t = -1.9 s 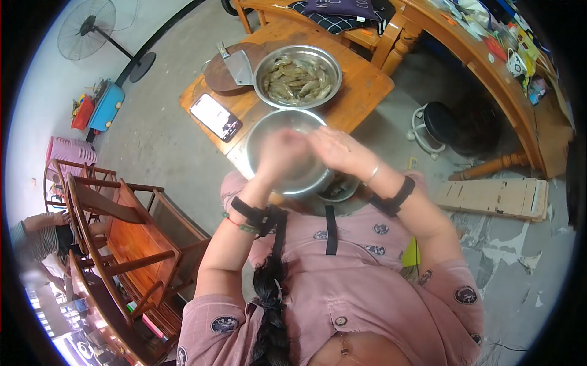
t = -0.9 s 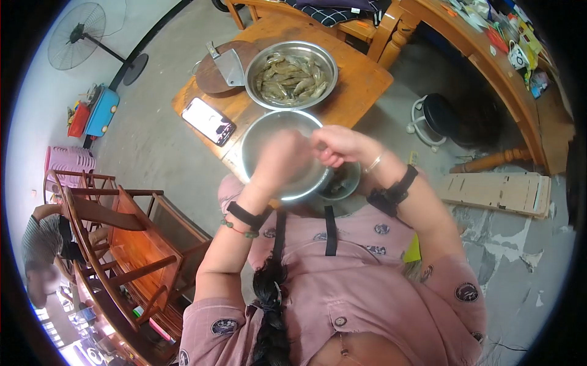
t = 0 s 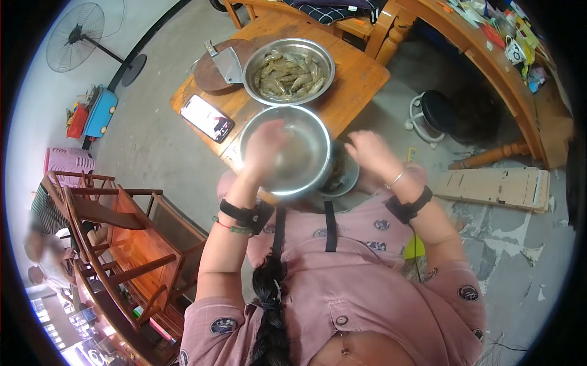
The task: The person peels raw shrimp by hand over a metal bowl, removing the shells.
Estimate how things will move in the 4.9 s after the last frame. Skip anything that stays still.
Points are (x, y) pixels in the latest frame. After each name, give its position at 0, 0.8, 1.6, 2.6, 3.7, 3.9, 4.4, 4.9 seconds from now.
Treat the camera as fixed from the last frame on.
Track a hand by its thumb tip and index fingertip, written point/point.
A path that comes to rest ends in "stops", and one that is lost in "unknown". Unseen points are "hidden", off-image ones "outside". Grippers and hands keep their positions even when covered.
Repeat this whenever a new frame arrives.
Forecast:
left hand: (282, 136)/(279, 121) (298, 150)/(301, 152) (293, 144)/(296, 145) (295, 144)/(299, 144) (295, 140)/(301, 139) (293, 137)/(298, 136) stops
right hand: (348, 147)/(353, 140) (305, 150)/(301, 139) (297, 148)/(296, 137) (299, 146)/(297, 137) (300, 139)/(300, 135) (301, 129)/(300, 126) (300, 133)/(295, 125) (299, 129)/(295, 123)

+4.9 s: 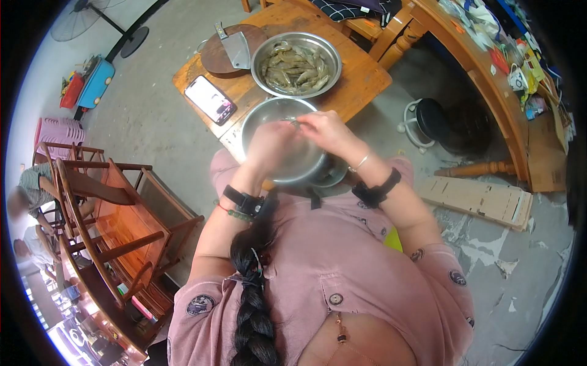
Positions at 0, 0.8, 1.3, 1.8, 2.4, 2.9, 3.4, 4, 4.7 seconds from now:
raw grey shrimp: (294, 123) (298, 122) (296, 119) (296, 122) (297, 119) (291, 115) (296, 114) (302, 112) (304, 111)
left hand: (293, 130)/(295, 129) (297, 127)/(298, 127) (291, 123)/(295, 121) (290, 127)/(294, 126) (290, 123)/(292, 116) (285, 117)/(285, 117) (293, 119)/(292, 121) (298, 118)/(300, 127) (300, 110)/(301, 125)
right hand: (304, 124)/(300, 117) (305, 123)/(303, 116) (304, 119)/(301, 116) (304, 121)/(303, 119) (305, 117)/(302, 121) (302, 124)/(298, 128) (299, 112)/(294, 117) (305, 111)/(299, 112) (308, 110)/(302, 115)

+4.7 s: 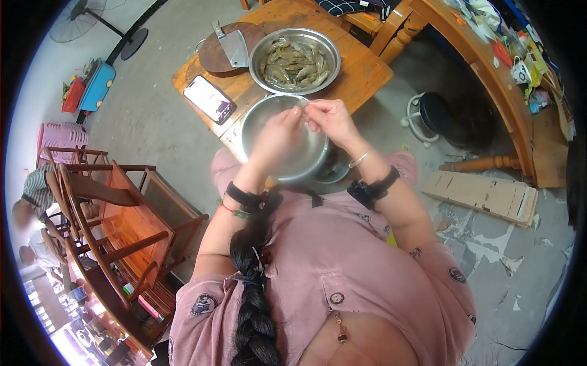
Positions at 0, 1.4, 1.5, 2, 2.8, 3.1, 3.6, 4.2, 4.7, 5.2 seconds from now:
raw grey shrimp: (302, 108) (297, 123) (299, 124) (301, 117) (294, 108) (295, 107) (301, 110) (305, 109) (304, 106) (309, 106)
left hand: (298, 107)/(299, 123) (298, 127)/(299, 137) (297, 128)/(299, 138) (293, 115)/(295, 115) (282, 107)/(290, 109) (290, 110)/(296, 112) (297, 112)/(297, 120) (301, 114)/(303, 117) (299, 111)/(301, 118) (301, 110)/(307, 121)
right hand: (306, 107)/(300, 113) (306, 128)/(308, 124) (308, 127)/(305, 122) (307, 115)/(302, 118) (307, 105)/(302, 107) (301, 112)/(300, 99) (307, 111)/(302, 101) (311, 105)/(305, 102) (303, 106)/(296, 103) (307, 108)/(303, 99)

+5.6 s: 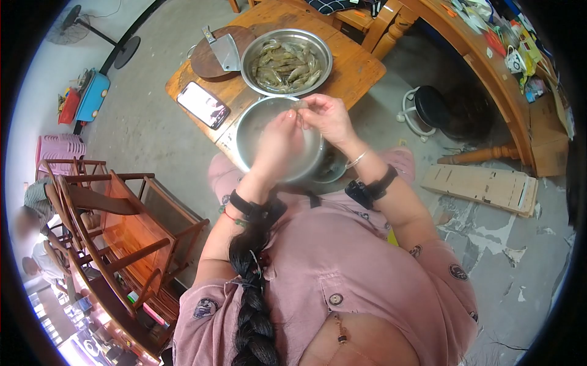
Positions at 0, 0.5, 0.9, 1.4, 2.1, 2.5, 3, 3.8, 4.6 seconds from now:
raw grey shrimp: (299, 106) (297, 108) (297, 119) (293, 106) (296, 115) (294, 109) (292, 109) (294, 105) (296, 119)
left hand: (293, 109)/(300, 122) (287, 111)/(292, 124) (291, 118)/(292, 133) (281, 105)/(289, 117) (289, 112)/(294, 127) (292, 115)/(297, 121) (289, 116)/(288, 117) (290, 111)/(289, 113) (288, 113)/(293, 120)
right hand: (301, 110)/(297, 104) (306, 109)/(302, 102) (307, 98)/(303, 92) (294, 109)/(290, 111) (300, 108)/(289, 107) (295, 115)/(287, 113) (296, 117)/(296, 115) (298, 111)/(296, 117) (307, 99)/(302, 99)

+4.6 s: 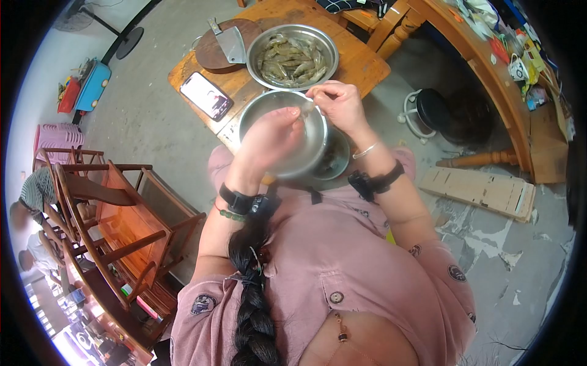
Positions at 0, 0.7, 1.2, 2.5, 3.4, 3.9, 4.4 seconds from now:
left hand: (295, 106)/(301, 113) (291, 103)/(297, 110) (293, 105)/(292, 103) (293, 113)/(294, 110) (299, 122)/(300, 128) (301, 118)/(303, 125) (299, 115)/(302, 123)
right hand: (314, 93)/(310, 93) (308, 107)/(298, 104) (311, 106)/(305, 101) (318, 108)/(314, 104) (310, 129)/(312, 122) (312, 125)/(301, 112) (308, 123)/(307, 119)

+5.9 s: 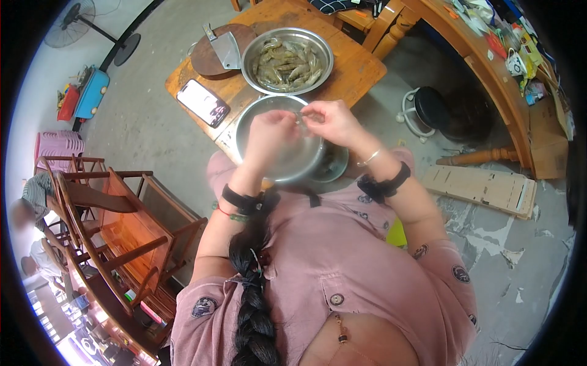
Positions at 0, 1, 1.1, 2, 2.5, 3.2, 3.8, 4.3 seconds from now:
raw grey shrimp: (300, 117) (298, 117) (299, 118) (307, 106) (309, 101) (309, 102) (312, 100) (312, 105)
left hand: (292, 115)/(296, 118) (294, 121)/(296, 123) (294, 120)/(296, 121) (293, 113)/(295, 116) (298, 103)/(298, 118) (299, 108)/(302, 124) (303, 107)/(305, 123) (297, 105)/(304, 117)
right hand: (305, 118)/(301, 112) (301, 121)/(300, 112) (302, 117)/(301, 112) (303, 110)/(300, 113) (307, 106)/(298, 108) (306, 106)/(302, 113) (311, 104)/(306, 112) (307, 107)/(297, 103)

